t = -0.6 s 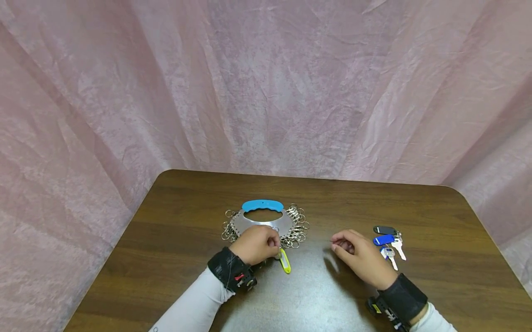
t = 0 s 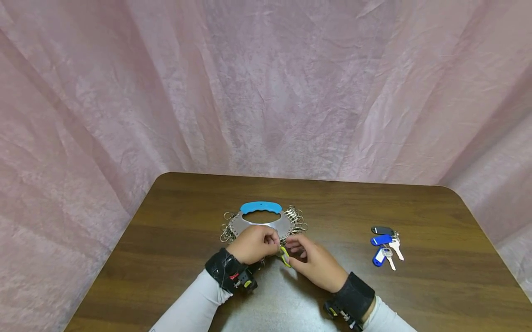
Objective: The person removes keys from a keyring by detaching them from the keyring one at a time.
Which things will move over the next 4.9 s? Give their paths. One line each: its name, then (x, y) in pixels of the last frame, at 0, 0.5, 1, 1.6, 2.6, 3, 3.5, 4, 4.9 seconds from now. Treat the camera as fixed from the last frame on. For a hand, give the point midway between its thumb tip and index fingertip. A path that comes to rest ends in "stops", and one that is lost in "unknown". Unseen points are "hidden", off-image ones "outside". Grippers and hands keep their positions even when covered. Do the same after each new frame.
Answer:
key with yellow tag: (284, 256) (286, 250) (286, 246) (288, 245) stops
left hand: (275, 247) (278, 245) (279, 241) (276, 239) (275, 238) (274, 237) (276, 236) (278, 234) (275, 231)
right hand: (283, 248) (273, 246) (275, 246) (276, 245) (279, 243) (280, 242) (280, 240) (280, 240) (273, 237)

